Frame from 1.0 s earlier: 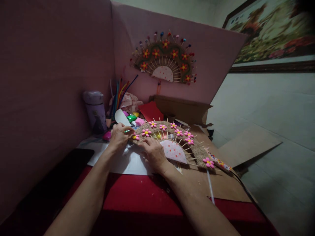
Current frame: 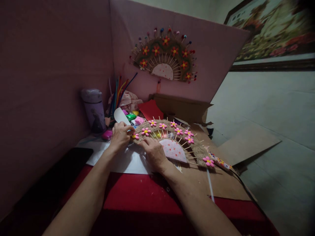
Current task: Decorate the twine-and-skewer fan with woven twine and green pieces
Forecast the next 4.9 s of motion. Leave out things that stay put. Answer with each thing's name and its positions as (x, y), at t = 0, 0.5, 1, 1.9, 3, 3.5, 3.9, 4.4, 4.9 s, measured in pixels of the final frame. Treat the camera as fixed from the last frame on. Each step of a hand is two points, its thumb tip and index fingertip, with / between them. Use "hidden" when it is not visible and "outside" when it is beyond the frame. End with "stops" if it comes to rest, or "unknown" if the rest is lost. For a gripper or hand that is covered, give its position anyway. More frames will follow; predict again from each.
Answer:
left hand: (133, 131)/(135, 132) (132, 131)/(135, 134) (126, 135)/(135, 133) (126, 134)/(134, 133) (127, 135)/(136, 133) (127, 134)/(135, 133) (128, 134)/(134, 134) (130, 134)/(135, 134) (135, 124)/(140, 127)
right hand: (143, 147)/(139, 145) (143, 147)/(139, 145) (143, 147)/(138, 145) (143, 147)/(138, 144) (143, 147)/(138, 144) (143, 147)/(139, 145) (143, 147)/(139, 145) (143, 147)/(139, 145) (145, 142)/(141, 137)

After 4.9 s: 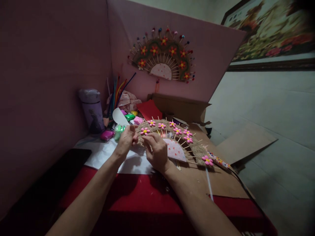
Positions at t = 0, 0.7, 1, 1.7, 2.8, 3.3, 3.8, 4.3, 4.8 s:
left hand: (134, 124)/(139, 127) (147, 137)/(146, 137) (145, 136)/(145, 136) (145, 140)/(141, 139) (146, 135)/(143, 144) (145, 133)/(142, 143) (145, 132)/(139, 143) (146, 134)/(140, 144) (147, 134)/(140, 143)

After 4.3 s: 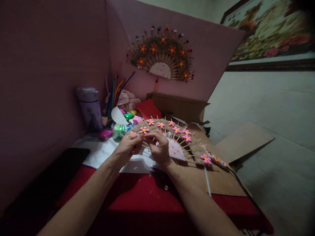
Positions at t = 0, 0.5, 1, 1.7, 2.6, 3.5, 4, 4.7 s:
left hand: (145, 132)/(139, 142) (146, 133)/(139, 142) (144, 132)/(138, 141) (146, 134)/(137, 142) (146, 133)/(139, 141) (146, 133)/(139, 141) (146, 134)/(140, 140) (128, 132)/(127, 131)
right hand: (145, 138)/(144, 138) (145, 138)/(143, 136) (145, 137)/(143, 137) (145, 137)/(145, 137) (145, 138)/(144, 138) (146, 138)/(144, 137) (145, 138)/(144, 137) (135, 150)/(141, 145)

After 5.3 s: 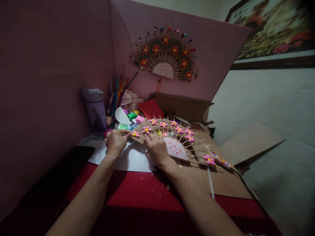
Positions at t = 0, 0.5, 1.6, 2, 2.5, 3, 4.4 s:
left hand: (131, 133)/(128, 132) (131, 132)/(129, 132) (131, 138)/(133, 131) (131, 138)/(135, 130) (130, 138)/(131, 131) (129, 140)/(135, 130) (129, 137)/(137, 133)

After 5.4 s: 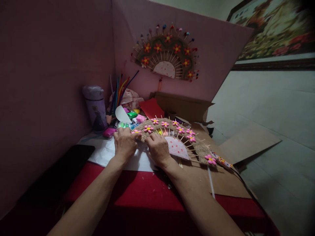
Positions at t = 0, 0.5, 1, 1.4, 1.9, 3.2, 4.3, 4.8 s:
small pink clay piece: hidden hidden (148, 135) (146, 138) (145, 139) (150, 133) (141, 132) (148, 135)
left hand: (134, 135)/(140, 134) (142, 131)/(138, 123) (150, 134)/(147, 137) (148, 136)/(145, 135) (147, 138)/(144, 136) (145, 131)/(144, 134) (143, 130)/(140, 127) (147, 135)/(145, 132)
right hand: (149, 142)/(147, 141) (145, 139)/(147, 138) (148, 137)/(147, 138) (147, 138)/(145, 138) (147, 139)/(145, 140) (153, 131)/(153, 133) (155, 128)/(152, 129) (151, 132)/(148, 136)

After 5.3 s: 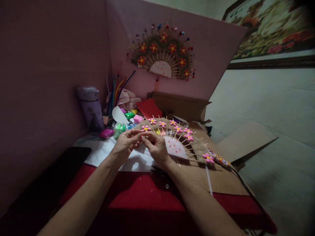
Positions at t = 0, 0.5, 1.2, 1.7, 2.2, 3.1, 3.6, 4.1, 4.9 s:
left hand: (143, 134)/(141, 132) (144, 132)/(143, 140) (144, 133)/(142, 139) (145, 133)/(141, 140) (144, 133)/(141, 139) (144, 133)/(141, 141) (144, 133)/(141, 140) (122, 130)/(121, 132) (124, 133)/(126, 134)
right hand: (141, 138)/(140, 136) (142, 138)/(141, 136) (143, 137)/(142, 136) (142, 138)/(142, 137) (142, 138)/(143, 138) (143, 139)/(143, 138) (144, 139)/(142, 137) (141, 141)/(141, 142) (135, 139)/(136, 140)

